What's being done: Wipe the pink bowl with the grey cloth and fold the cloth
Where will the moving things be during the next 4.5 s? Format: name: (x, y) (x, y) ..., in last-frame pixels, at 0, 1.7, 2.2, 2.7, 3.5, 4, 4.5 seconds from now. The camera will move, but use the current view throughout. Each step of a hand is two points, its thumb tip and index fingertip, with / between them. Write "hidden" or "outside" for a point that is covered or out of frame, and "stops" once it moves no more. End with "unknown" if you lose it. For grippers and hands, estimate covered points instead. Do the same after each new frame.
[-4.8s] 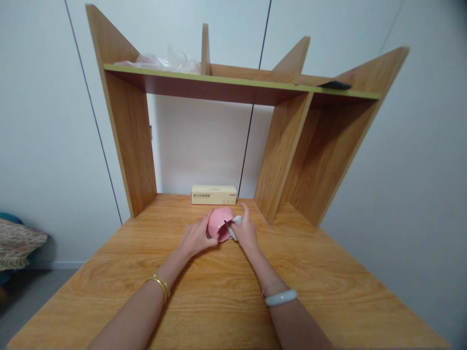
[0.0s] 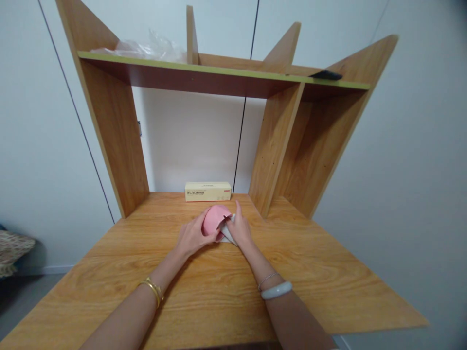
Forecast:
pink bowl: (216, 221) (210, 214) (180, 206) (180, 208) (181, 209) (182, 210) (185, 210)
grey cloth: (227, 232) (223, 231) (226, 229) (223, 229) (250, 232) (233, 234) (233, 242)
left hand: (217, 232)/(210, 209) (212, 223)/(203, 211) (178, 207)/(180, 214) (178, 209)/(180, 217) (178, 209)/(180, 218) stops
right hand: (227, 218)/(237, 202) (225, 214)/(233, 204) (255, 213)/(253, 216) (239, 221)/(247, 215) (274, 216)/(281, 203) (221, 223)/(224, 217) (243, 254)/(240, 247)

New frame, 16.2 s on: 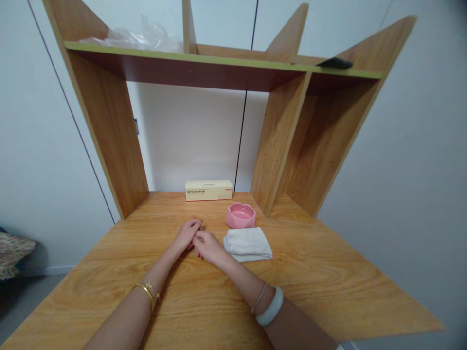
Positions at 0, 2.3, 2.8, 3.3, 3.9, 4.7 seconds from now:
pink bowl: (242, 216) (242, 216) (242, 216) (242, 216) (233, 217) (168, 219)
grey cloth: (247, 244) (247, 244) (243, 245) (195, 248) (167, 250) (161, 243)
left hand: (203, 222)/(200, 231) (224, 230)/(228, 244) (228, 244)/(219, 253) (183, 245)/(176, 258) (174, 260)/(167, 244) (174, 256)/(163, 241)
right hand: (195, 242)/(192, 249) (210, 224)/(211, 238) (260, 235)/(260, 230) (250, 250)/(251, 238) (240, 217)/(239, 221) (180, 213)/(188, 203)

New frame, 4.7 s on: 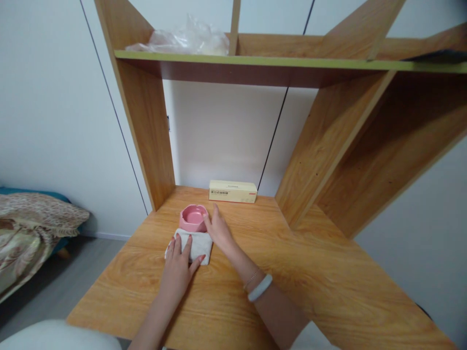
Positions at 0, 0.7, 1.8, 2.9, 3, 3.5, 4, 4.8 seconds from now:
left hand: (199, 255)/(189, 239) (234, 246)/(231, 250) (243, 249)/(241, 252) stops
right hand: (206, 216)/(213, 206) (236, 235)/(233, 225) (240, 239)/(234, 228) stops

